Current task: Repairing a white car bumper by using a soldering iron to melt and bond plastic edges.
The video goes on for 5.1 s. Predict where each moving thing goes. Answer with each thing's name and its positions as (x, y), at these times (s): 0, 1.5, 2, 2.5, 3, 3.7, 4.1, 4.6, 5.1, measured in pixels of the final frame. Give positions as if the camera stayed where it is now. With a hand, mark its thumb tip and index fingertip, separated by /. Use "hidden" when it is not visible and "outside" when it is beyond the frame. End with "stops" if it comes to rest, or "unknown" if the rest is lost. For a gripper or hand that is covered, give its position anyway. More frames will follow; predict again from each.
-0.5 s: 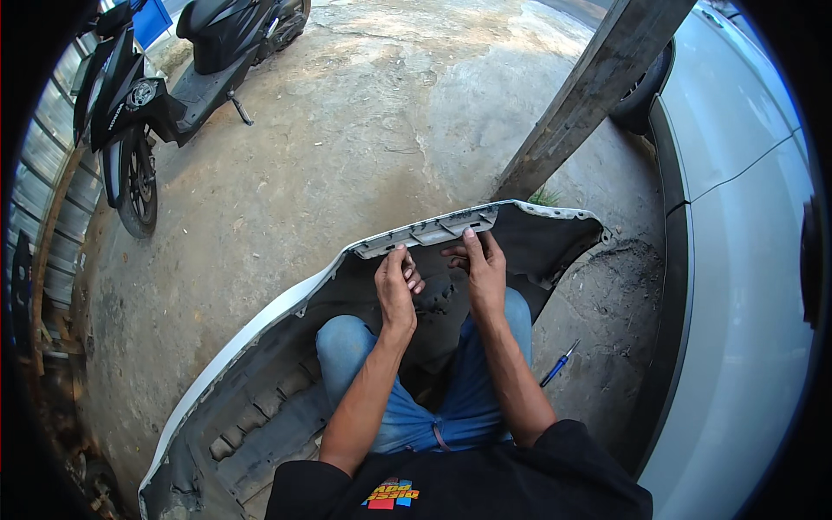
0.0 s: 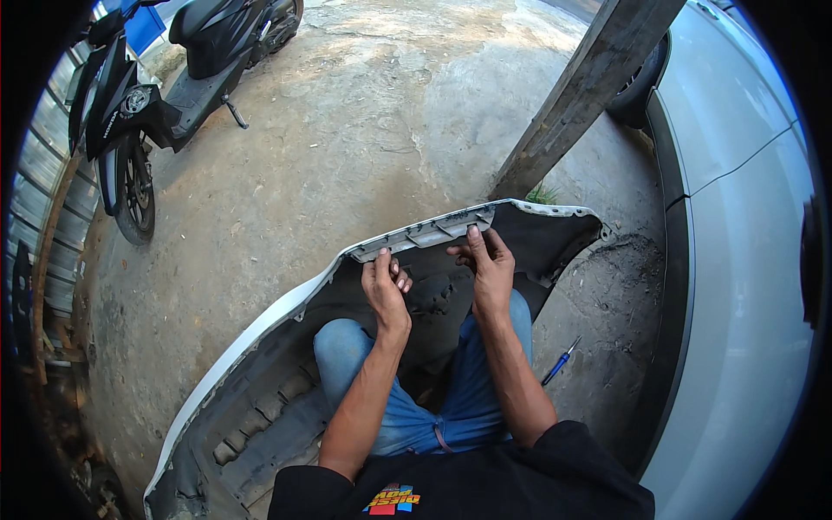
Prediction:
white car bumper: (346, 291) (336, 296) (336, 294) (347, 298) (384, 271) (341, 278) (335, 282) stops
left hand: (383, 250)/(389, 264) (373, 257)/(380, 265) (366, 240)/(376, 260) (370, 273)/(384, 284) (365, 290)/(381, 305) (369, 257)/(379, 274) (379, 259)/(387, 276) stops
right hand: (472, 228)/(463, 236) (499, 223)/(491, 222) (494, 222)/(491, 221) (508, 272)/(522, 248) (520, 298)/(528, 270) (494, 240)/(496, 231) (456, 243)/(457, 234) (465, 245)/(464, 233) (467, 244)/(469, 232)

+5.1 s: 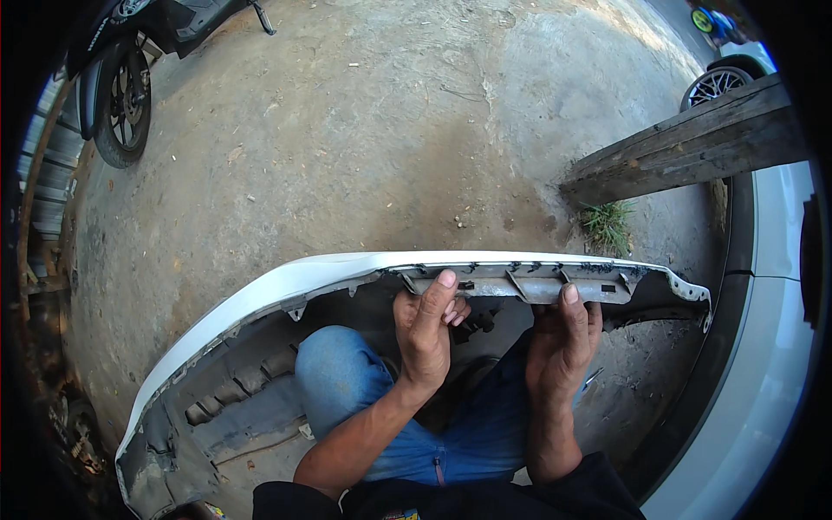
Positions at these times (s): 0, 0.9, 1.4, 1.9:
white car bumper: (360, 296) (345, 312) (348, 314) (404, 273)
left hand: (448, 276)/(447, 302) (444, 254)/(456, 285) (393, 256)/(411, 274) (377, 289)/(401, 280)
right hand: (576, 295)/(576, 268) (598, 309)/(594, 281) (606, 322)/(603, 297) (566, 400)/(572, 407)

